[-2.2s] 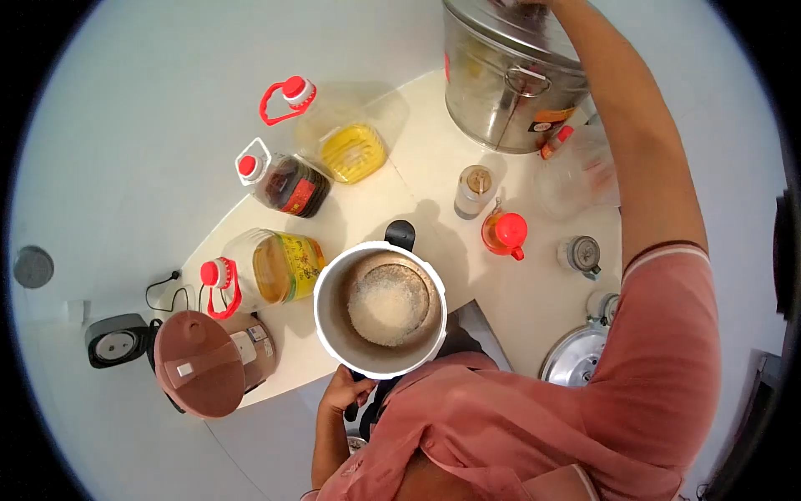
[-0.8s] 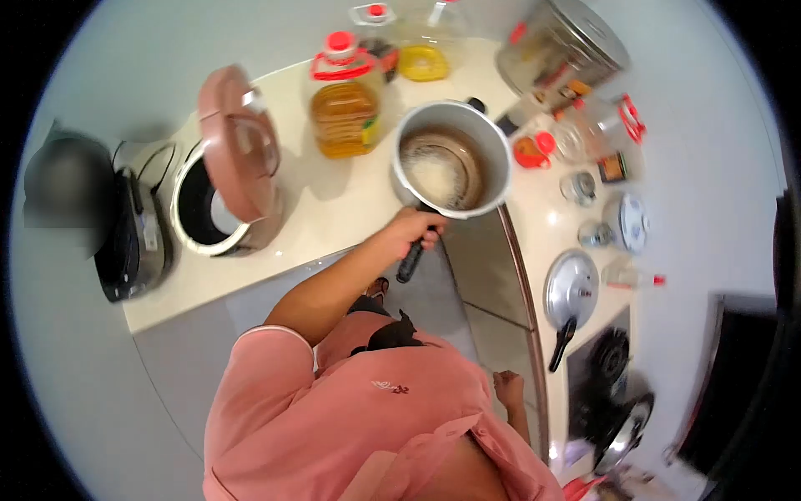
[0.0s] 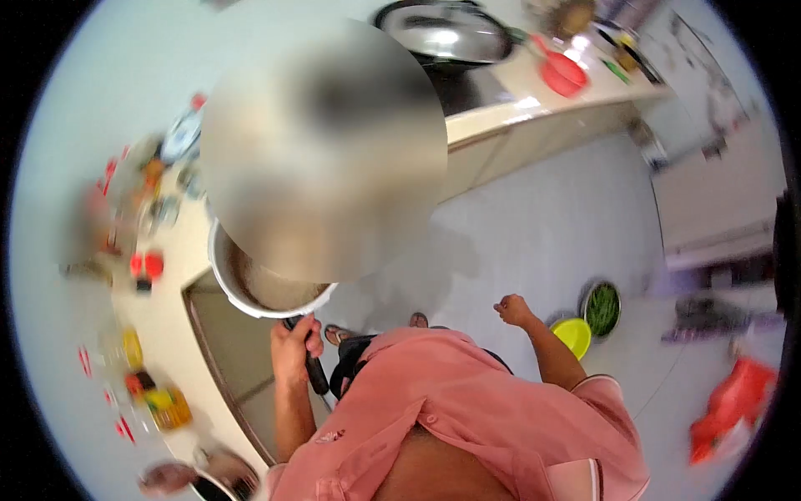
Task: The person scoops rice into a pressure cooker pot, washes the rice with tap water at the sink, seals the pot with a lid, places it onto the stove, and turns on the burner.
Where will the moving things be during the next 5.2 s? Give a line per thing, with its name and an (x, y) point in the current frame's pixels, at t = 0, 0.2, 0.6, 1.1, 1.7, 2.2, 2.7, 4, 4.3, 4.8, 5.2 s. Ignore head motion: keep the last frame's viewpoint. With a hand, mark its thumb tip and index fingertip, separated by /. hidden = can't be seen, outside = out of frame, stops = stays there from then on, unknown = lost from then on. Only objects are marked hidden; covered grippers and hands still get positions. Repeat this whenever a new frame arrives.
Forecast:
aluminium pressure cooker pot with black handle: (269, 266) (412, 197) (529, 166) (603, 152) (650, 150) (662, 143) (680, 140) (669, 72) (663, 67) (658, 63) (654, 62)
left hand: (311, 317)/(309, 317) (412, 266)/(408, 267) (512, 207)/(508, 209) (591, 169)/(589, 169) (642, 158)/(641, 158) (657, 140)/(656, 141) (676, 138)/(675, 138) (673, 82)/(673, 84) (668, 78)/(669, 79) (664, 74)/(665, 76) (662, 72)/(662, 74)
right hand: (495, 308)/(502, 312) (521, 309)/(524, 312) (551, 321)/(551, 330) (583, 309)/(579, 316) (629, 280)/(629, 286) (641, 247)/(638, 255) (649, 233)/(646, 241) (682, 129)/(682, 132) (676, 105)/(675, 107) (663, 81)/(663, 82) (655, 71)/(655, 71)

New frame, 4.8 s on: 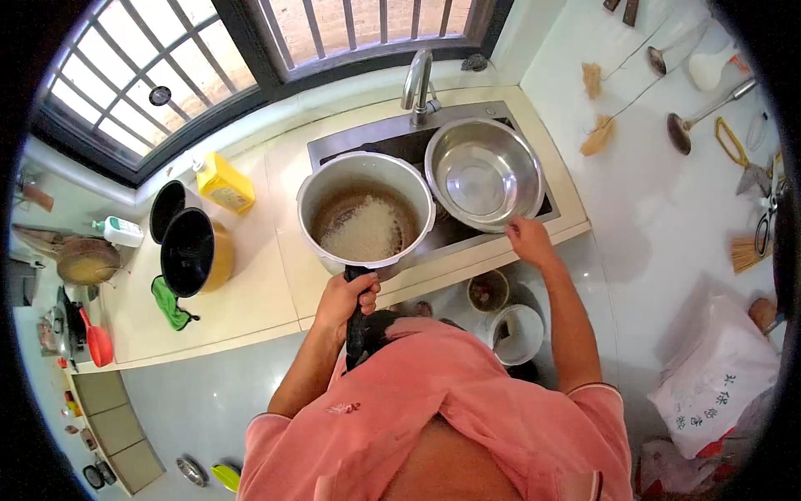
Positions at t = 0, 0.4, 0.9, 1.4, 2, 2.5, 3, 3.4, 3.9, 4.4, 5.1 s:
aluminium pressure cooker pot with black handle: (365, 212) (369, 195) (380, 186) (388, 178) (380, 168) (375, 165) (374, 166) (376, 176) (376, 179) (376, 181) (397, 163)
left hand: (373, 276)/(372, 283) (384, 254)/(384, 261) (401, 238)/(399, 245) (408, 227)/(408, 233) (397, 217)/(396, 223) (391, 204)/(388, 213) (390, 206)/(387, 215) (390, 221)/(388, 227) (389, 223)/(387, 227) (387, 227)/(383, 235) (402, 226)/(396, 232)
right hand: (506, 232)/(512, 231) (483, 188)/(489, 184) (451, 118)/(447, 113) (447, 110)/(441, 104) (429, 131)/(436, 132) (422, 158)/(432, 162) (421, 159)/(431, 161) (419, 168)/(430, 169) (419, 177)/(428, 178) (423, 179)/(430, 180) (450, 160)/(460, 162)

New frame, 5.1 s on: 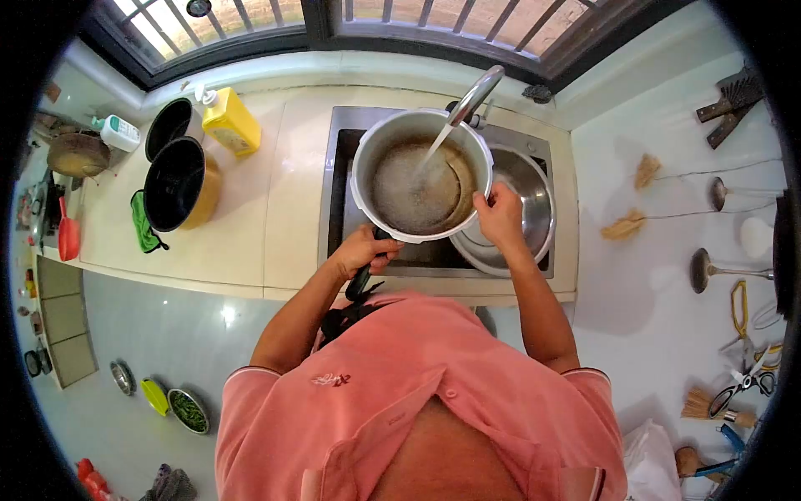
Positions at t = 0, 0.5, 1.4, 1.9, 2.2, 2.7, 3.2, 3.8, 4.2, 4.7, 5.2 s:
aluminium pressure cooker pot with black handle: (421, 175) (388, 178) (394, 176) (403, 186) (405, 190) (403, 187) (398, 184) (400, 189) (395, 187) (401, 194) (401, 194)
left hand: (401, 244)/(392, 248) (365, 250)/(359, 246) (385, 244)/(380, 243) (391, 255)/(387, 255) (393, 256)/(387, 259) (390, 255)/(383, 258) (385, 249)/(380, 250) (384, 255)/(378, 259) (382, 250)/(377, 255) (385, 257)/(378, 264) (383, 258)/(379, 259)
right hand: (477, 194)/(485, 200) (434, 206)/(437, 213) (449, 198)/(454, 203) (402, 192)/(402, 179) (373, 245)/(370, 229) (370, 238)/(363, 232) (390, 231)/(388, 227) (353, 183)/(355, 173) (378, 240)/(377, 229) (359, 210)/(356, 202) (388, 246)/(389, 245)

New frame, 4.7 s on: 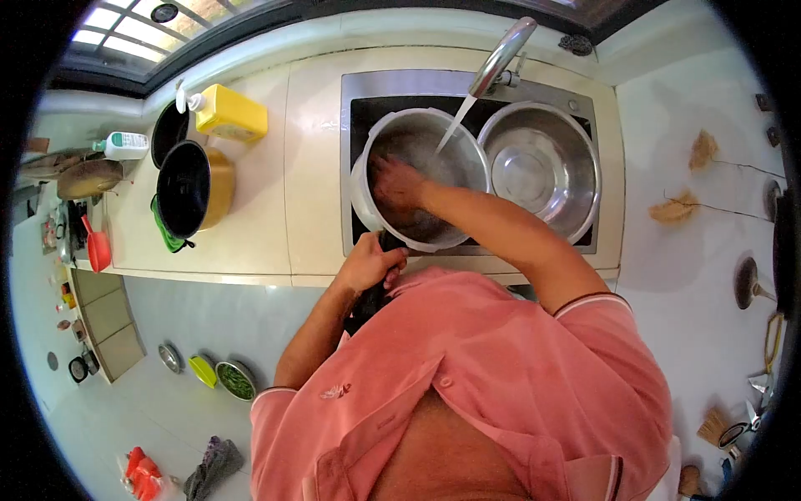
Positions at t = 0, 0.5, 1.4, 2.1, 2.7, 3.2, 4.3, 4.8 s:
right hand: (380, 191)/(377, 181) (417, 223)/(418, 221) (383, 162)/(391, 159) (377, 187)/(371, 173) (399, 229)/(393, 224) (377, 165)/(380, 158) (386, 171)/(385, 153) (393, 211)/(388, 206)

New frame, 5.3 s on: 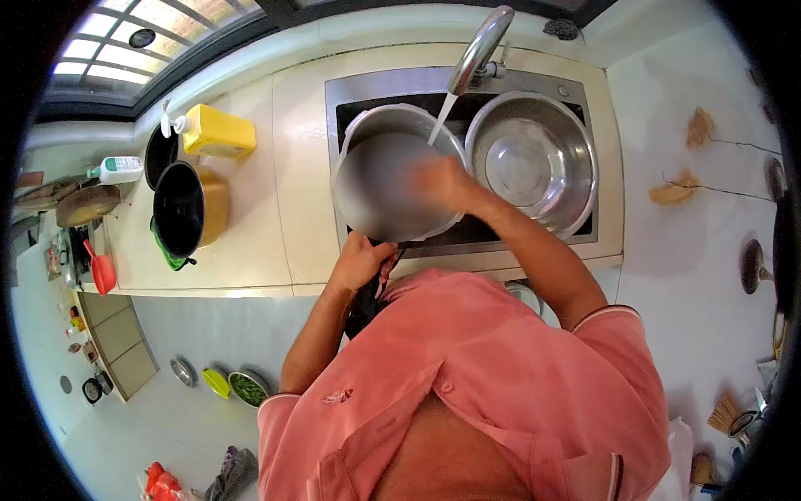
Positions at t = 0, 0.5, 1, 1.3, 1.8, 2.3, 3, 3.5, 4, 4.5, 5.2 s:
aluminium pressure cooker pot with black handle: (400, 173) (404, 175) (404, 175) (394, 177) (353, 187) (328, 202) (331, 205) (333, 207) (344, 203) (356, 200) (362, 196)
wide stainless steel basin: (531, 165) (531, 165) (531, 165) (531, 165) (535, 176) (533, 180) stops
left hand: (398, 244)/(393, 255) (399, 245)/(395, 253) (397, 250)/(391, 256) (386, 259)/(382, 263) (349, 280)/(343, 280) (331, 282)/(327, 289) unknown
right hand: (413, 186)/(411, 179) (476, 73)/(510, 41) (470, 66)/(493, 42) (501, 98)/(500, 100) (513, 211)/(515, 209) (514, 219)/(516, 218) (510, 219)/(511, 218) (508, 218)/(510, 218) (513, 218)/(514, 217) (517, 221)/(519, 221) (523, 226)/(523, 226)

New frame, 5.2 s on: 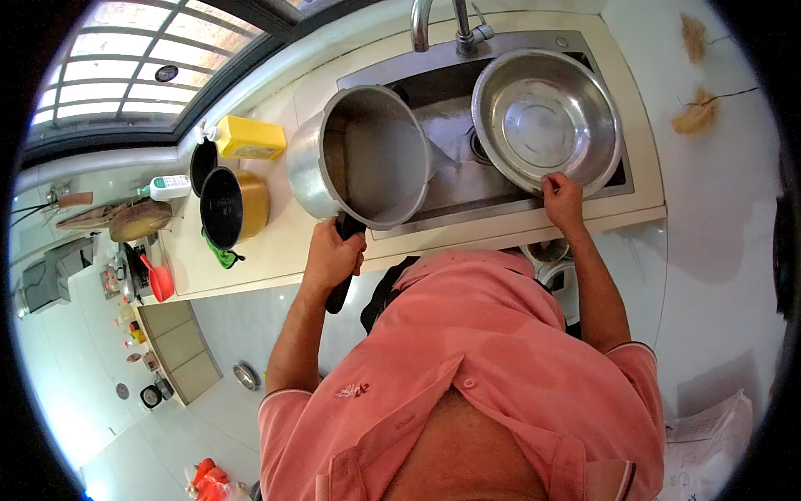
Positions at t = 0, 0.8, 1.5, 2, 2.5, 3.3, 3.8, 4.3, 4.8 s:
aluminium pressure cooker pot with black handle: (363, 159) (359, 156) (360, 149) (360, 142) (360, 137) (355, 135) (354, 132) (356, 128) (355, 123)
left hand: (363, 238)/(358, 240) (355, 235)/(350, 237) (352, 229)/(347, 228) (351, 222)/(344, 220) (351, 218)/(343, 214) (341, 207)/(332, 204) (342, 208)/(333, 201) (343, 204)/(335, 196) (342, 198)/(334, 191)

